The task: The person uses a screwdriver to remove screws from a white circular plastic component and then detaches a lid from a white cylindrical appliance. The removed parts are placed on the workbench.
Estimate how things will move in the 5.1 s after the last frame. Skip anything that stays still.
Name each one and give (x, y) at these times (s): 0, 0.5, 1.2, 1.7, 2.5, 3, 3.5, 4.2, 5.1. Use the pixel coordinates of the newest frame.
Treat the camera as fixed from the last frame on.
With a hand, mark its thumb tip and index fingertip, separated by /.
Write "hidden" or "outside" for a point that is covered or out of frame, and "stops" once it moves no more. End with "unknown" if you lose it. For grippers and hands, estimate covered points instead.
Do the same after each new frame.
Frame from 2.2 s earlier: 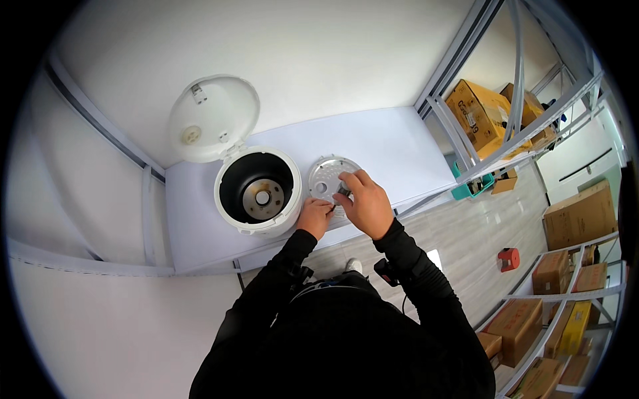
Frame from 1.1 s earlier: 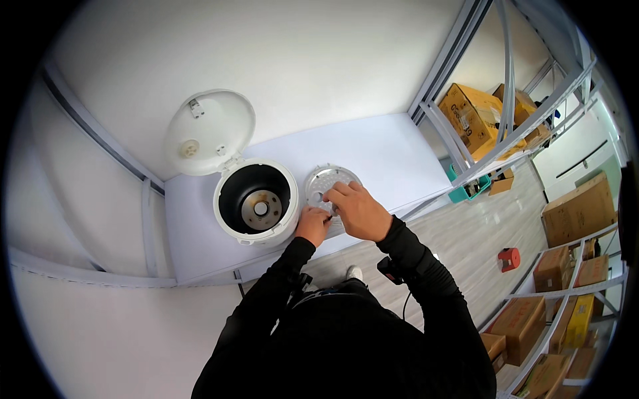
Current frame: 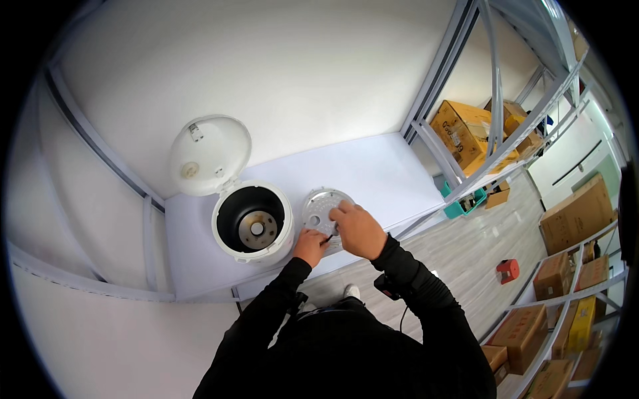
grey-handled screwdriver: (335, 230) (331, 231) (332, 230) (336, 222) (358, 214) (360, 215) (368, 215) (363, 214) (320, 208)
left hand: (327, 245)/(326, 240) (324, 246)/(323, 241) (324, 246)/(323, 240) (325, 243)/(323, 239) (325, 240)/(326, 236) (329, 233)/(328, 231) (326, 232)/(324, 230) (325, 237)/(323, 235) (320, 242)/(306, 227)
right hand: (338, 228)/(338, 216) (335, 229)/(333, 219) (333, 225)/(332, 217) (335, 221)/(336, 210) (363, 207)/(368, 199) (367, 210)/(371, 201) (374, 209)/(378, 202) (366, 209)/(370, 201) (317, 212)/(320, 200)

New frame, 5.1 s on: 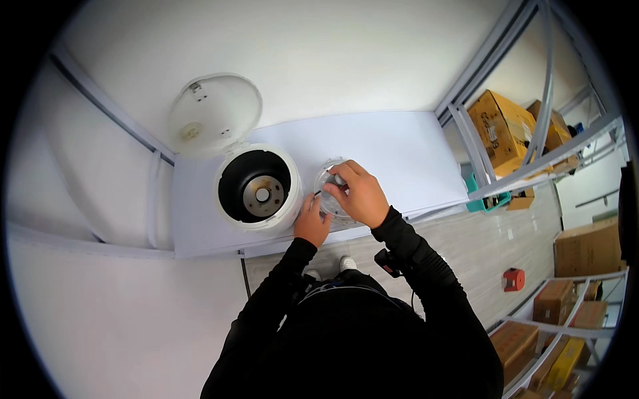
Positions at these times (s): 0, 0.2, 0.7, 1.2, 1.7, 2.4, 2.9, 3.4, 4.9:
grey-handled screwdriver: (332, 184) (326, 181) (325, 177) (321, 178) (319, 182) (317, 179) (316, 177) (319, 180) (317, 175)
right hand: (328, 188)/(333, 174) (322, 186)/(326, 172) (320, 181)/(323, 167) (315, 183)/(320, 171) (323, 178)/(316, 166) (317, 180)/(315, 166) (314, 175)/(314, 164) (322, 173)/(317, 164) (318, 172)/(314, 160)

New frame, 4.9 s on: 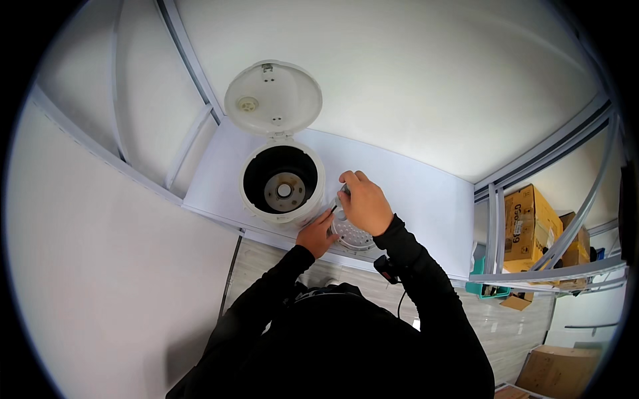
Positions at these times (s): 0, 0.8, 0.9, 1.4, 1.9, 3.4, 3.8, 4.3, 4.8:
grey-handled screwdriver: (341, 197) (357, 199) (358, 200) (368, 202) (387, 201) (384, 203) (400, 200) (383, 209) (383, 208)
left hand: (337, 238)/(333, 213) (335, 238)/(335, 222) (335, 237)/(334, 224) (337, 224)/(332, 219) (341, 227)/(337, 224) (335, 225)/(335, 224) (333, 224)/(332, 223) (337, 239)/(327, 211) (342, 249)/(329, 214)
right hand: (343, 194)/(345, 182) (362, 199)/(363, 185) (364, 199)/(365, 185) (376, 198)/(379, 187) (397, 197)/(401, 187) (390, 228)/(386, 202) (390, 220)/(394, 213) (381, 228)/(385, 214) (379, 227)/(383, 222)

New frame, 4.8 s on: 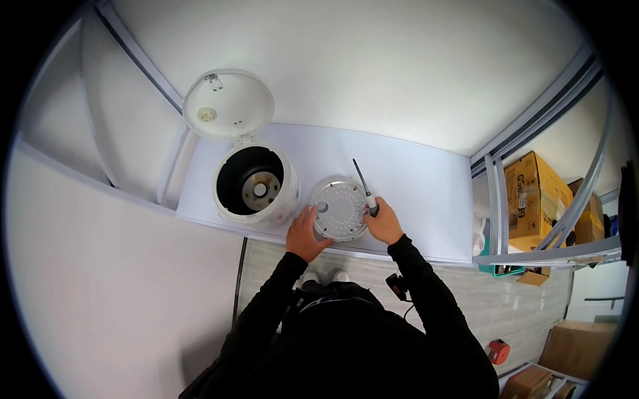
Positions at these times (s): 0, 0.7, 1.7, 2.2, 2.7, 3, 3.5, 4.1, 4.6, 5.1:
grey-handled screwdriver: (368, 195) (382, 192) (432, 205) (419, 199) (424, 188) (402, 181) (290, 161) (264, 165) stops
round dimpled metal plate: (340, 209) (344, 208) (404, 220) (399, 215) stops
left hand: (331, 241)/(313, 206) (330, 239)/(320, 204) (390, 249)/(382, 217) (386, 244)/(375, 211) (386, 226)/(373, 205) (361, 201)/(354, 186) (270, 177)/(266, 165) (263, 161)/(269, 152) stops
right hand: (366, 214)/(371, 208) (373, 211)/(376, 205) (426, 223)/(428, 217) (421, 218)/(423, 211) (425, 208)/(429, 197) (408, 206)/(409, 180) (298, 190)/(302, 164) (257, 191)/(268, 171) (264, 189)/(275, 172) (263, 187)/(271, 172)

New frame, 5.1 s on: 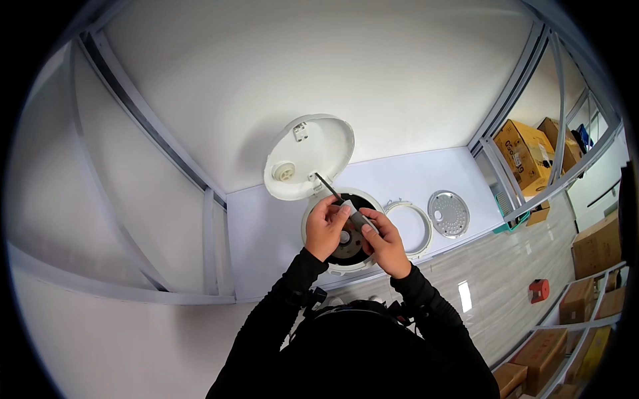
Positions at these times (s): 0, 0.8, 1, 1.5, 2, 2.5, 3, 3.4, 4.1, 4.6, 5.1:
grey-handled screwdriver: (347, 207) (346, 208) (346, 207) (347, 207) (346, 209) (346, 208) (348, 207) (350, 207) (364, 219) (356, 205) (348, 208)
left hand: (346, 209)/(341, 197) (343, 206)/(347, 204) (344, 207)/(347, 197) (347, 209)/(347, 201) (343, 209)/(347, 202) (346, 210)/(348, 201) (348, 210)/(351, 201) (345, 208)/(351, 199) (314, 192)/(324, 191) (317, 203)/(324, 202) (338, 201)/(344, 203)
right hand: (364, 229)/(359, 214) (356, 235)/(361, 212) (360, 230)/(360, 218) (362, 230)/(365, 213) (354, 237)/(366, 209) (355, 237)/(366, 213) (356, 236)/(370, 209) (363, 230)/(368, 213) (383, 235)/(385, 222) (373, 224)/(375, 211) (364, 228)/(367, 217)

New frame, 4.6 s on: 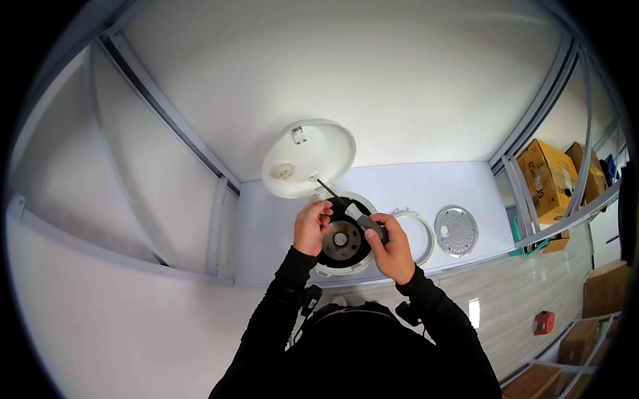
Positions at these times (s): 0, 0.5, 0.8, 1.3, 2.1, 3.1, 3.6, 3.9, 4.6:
grey-handled screwdriver: (353, 211) (347, 213) (345, 214) (345, 215) stops
left hand: (319, 204)/(326, 204) (339, 205)/(345, 208) (336, 204)/(342, 208) (337, 205)/(341, 213) (341, 210)/(341, 227) (342, 212)/(341, 224) (342, 211)/(344, 221) (342, 214)/(344, 222) (340, 210)/(350, 216)
right hand: (367, 232)/(371, 220) (359, 235)/(364, 224) (356, 235)/(360, 225) (357, 234)/(360, 226) (344, 245)/(343, 227) (343, 249)/(350, 227) (349, 241)/(354, 221) (349, 246)/(359, 223) (344, 244)/(355, 222)

